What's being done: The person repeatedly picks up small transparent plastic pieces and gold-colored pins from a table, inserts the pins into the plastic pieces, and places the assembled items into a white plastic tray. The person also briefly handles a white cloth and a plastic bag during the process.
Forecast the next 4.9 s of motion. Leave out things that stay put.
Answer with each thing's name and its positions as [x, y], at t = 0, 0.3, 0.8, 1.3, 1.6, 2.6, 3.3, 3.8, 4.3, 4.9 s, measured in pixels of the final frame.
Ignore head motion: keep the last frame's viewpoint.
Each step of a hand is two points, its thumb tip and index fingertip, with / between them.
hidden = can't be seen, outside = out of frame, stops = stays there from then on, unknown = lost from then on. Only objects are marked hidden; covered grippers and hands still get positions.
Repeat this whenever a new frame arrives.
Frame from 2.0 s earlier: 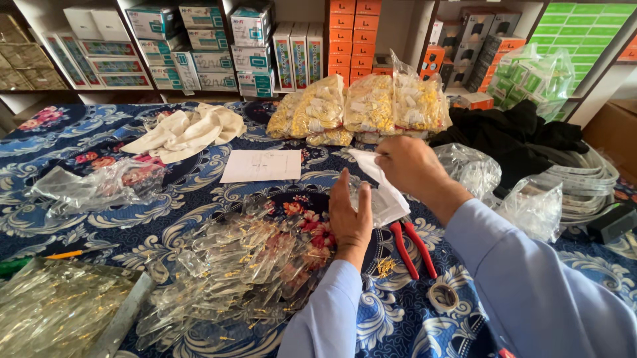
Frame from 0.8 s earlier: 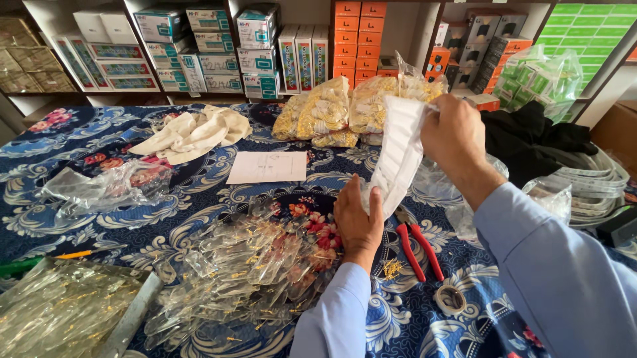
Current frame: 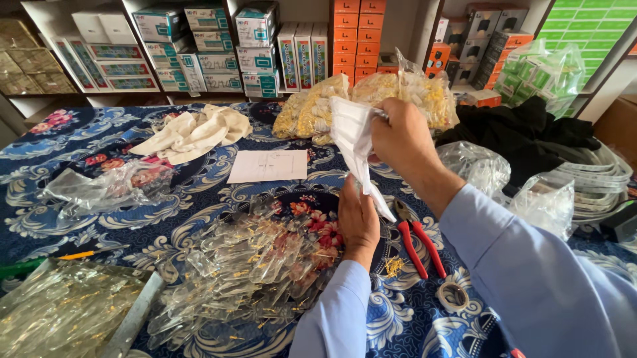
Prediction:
white plastic tray: [356, 149] [377, 140] [364, 153] [390, 155] [420, 146] [471, 146] [468, 192] [426, 200] [396, 190] [468, 199]
left hand: [364, 188]/[352, 172] [367, 187]/[357, 174] [370, 189]/[360, 174] [372, 186]/[361, 175] [373, 197]/[362, 175] [364, 182]/[355, 171] [388, 215]/[385, 204] [358, 190]/[353, 182] [348, 182]/[349, 175] [367, 225]/[367, 224]
right hand: [377, 118]/[372, 121] [406, 102]/[400, 105] [387, 130]/[384, 133] [374, 187]/[376, 187] [402, 175]/[397, 172] [437, 165]/[433, 161] [436, 197]/[425, 194] [407, 206]/[399, 199] [389, 195]/[386, 191] [494, 217]/[493, 219]

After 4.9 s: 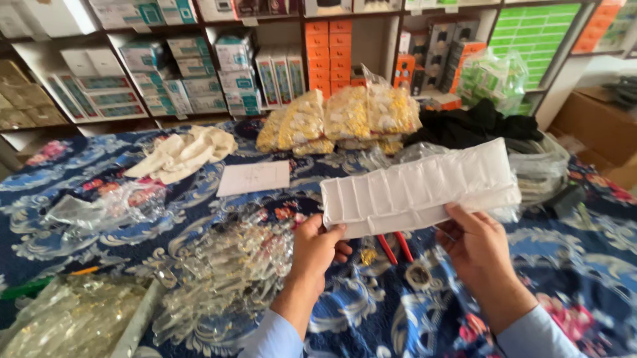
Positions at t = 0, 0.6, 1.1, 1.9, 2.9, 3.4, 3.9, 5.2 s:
white plastic tray: [420, 191] [592, 272] [547, 270] stops
small gold pin: hidden hidden hidden hidden hidden [380, 283] [376, 276] [386, 261]
left hand: [344, 223]/[345, 223] [338, 269]/[339, 272] [340, 273]/[343, 277] [352, 272]/[350, 274] [363, 273]/[361, 270] [374, 277]/[372, 289] [366, 276]/[369, 283] [346, 228]/[355, 227]
right hand: [454, 206]/[453, 208] [612, 262]/[615, 262] [439, 270]/[442, 260] [382, 264]/[382, 259] [387, 265]/[386, 253] [388, 281]/[388, 274] [394, 277]/[387, 276] [387, 266]/[386, 268]

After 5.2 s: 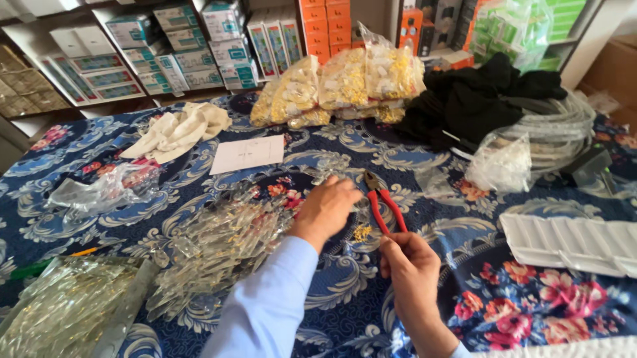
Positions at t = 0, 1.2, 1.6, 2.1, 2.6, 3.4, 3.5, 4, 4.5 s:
small gold pin: [384, 236] [368, 255] [367, 255] [367, 254] [366, 253] [374, 253] [372, 254] [373, 255] [381, 251]
left hand: [345, 202]/[354, 201] [361, 257]/[365, 253] [363, 257]/[367, 254] [366, 259]/[369, 256] [368, 259]/[372, 254] [369, 265]/[369, 259] [369, 266]/[370, 261] [370, 262]/[368, 262] [379, 264]/[375, 264]
right hand: [385, 240]/[384, 242] [376, 254]/[379, 248] [376, 260]/[378, 255] [373, 261]/[377, 254] [373, 258]/[376, 250] [382, 253]/[378, 255] [381, 253]/[377, 257] [386, 252]/[380, 257] [393, 250]/[387, 250]

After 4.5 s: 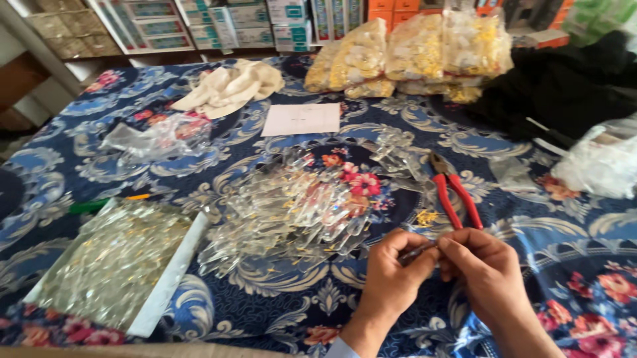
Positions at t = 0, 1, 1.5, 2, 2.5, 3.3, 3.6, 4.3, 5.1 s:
left hand: [436, 254]/[431, 253] [315, 218]/[311, 213] [313, 225]/[304, 211] [377, 225]/[373, 219] [408, 221]/[407, 225] [413, 228]/[412, 228] [412, 228]/[410, 228] [412, 224]/[412, 226] [416, 232]/[415, 233]
right hand: [450, 241]/[441, 240] [428, 241]/[419, 238] [467, 228]/[459, 225] [450, 228]/[444, 225] [450, 229]/[444, 227] [449, 231]/[443, 229] [449, 231]/[442, 229] [443, 233]/[438, 230] [428, 234]/[423, 235]

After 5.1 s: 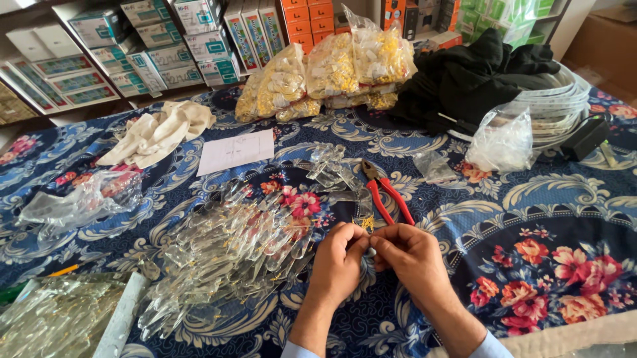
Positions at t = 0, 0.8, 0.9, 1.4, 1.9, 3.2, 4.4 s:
clear plastic prism piece: hidden hidden hidden hidden [355, 233] [366, 250] [360, 253]
small gold pin: [370, 239] [381, 226] [380, 225] [379, 227] [371, 228] [375, 240] [374, 240]
left hand: [364, 239]/[364, 239] [365, 200]/[365, 198] [367, 199]/[364, 195] [363, 202]/[368, 198] [358, 240]/[356, 235] [373, 254]/[373, 244] [375, 249]/[372, 252]
right hand: [376, 238]/[373, 239] [383, 226]/[379, 230] [383, 227]/[379, 230] [382, 226]/[378, 229] [379, 230]/[378, 227] [383, 234]/[378, 236] [382, 237]/[377, 240]

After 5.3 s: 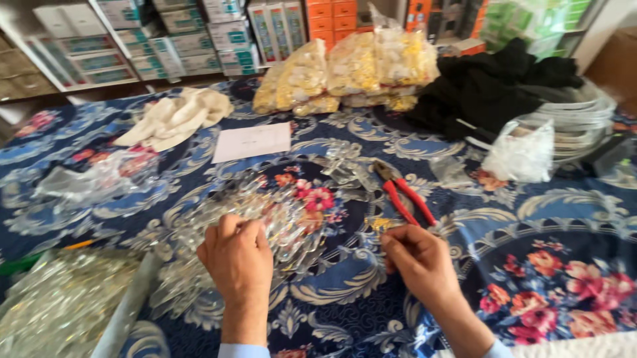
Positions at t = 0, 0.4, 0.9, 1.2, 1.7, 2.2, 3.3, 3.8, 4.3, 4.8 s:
red-handled pliers: [400, 192] [400, 192] [396, 183] [434, 182] [480, 216] stops
small gold pin: hidden hidden hidden hidden hidden hidden [380, 203] [391, 231] [383, 241] [387, 228]
left hand: [262, 230]/[259, 230] [295, 224]/[292, 223] [376, 243]/[370, 247] [377, 241]/[372, 245] [368, 235]/[363, 242] [367, 233]/[365, 241] [370, 230]/[366, 232] [387, 235]/[387, 240] [379, 243]/[378, 245] [351, 199]/[359, 195]
right hand: [387, 240]/[383, 242] [442, 214]/[437, 213] [396, 203]/[412, 189] [438, 205]/[454, 185] [424, 226]/[426, 216] [381, 220]/[383, 207] [381, 204]/[384, 207] [403, 230]/[399, 231] [393, 239]/[388, 240] [392, 228]/[390, 230]

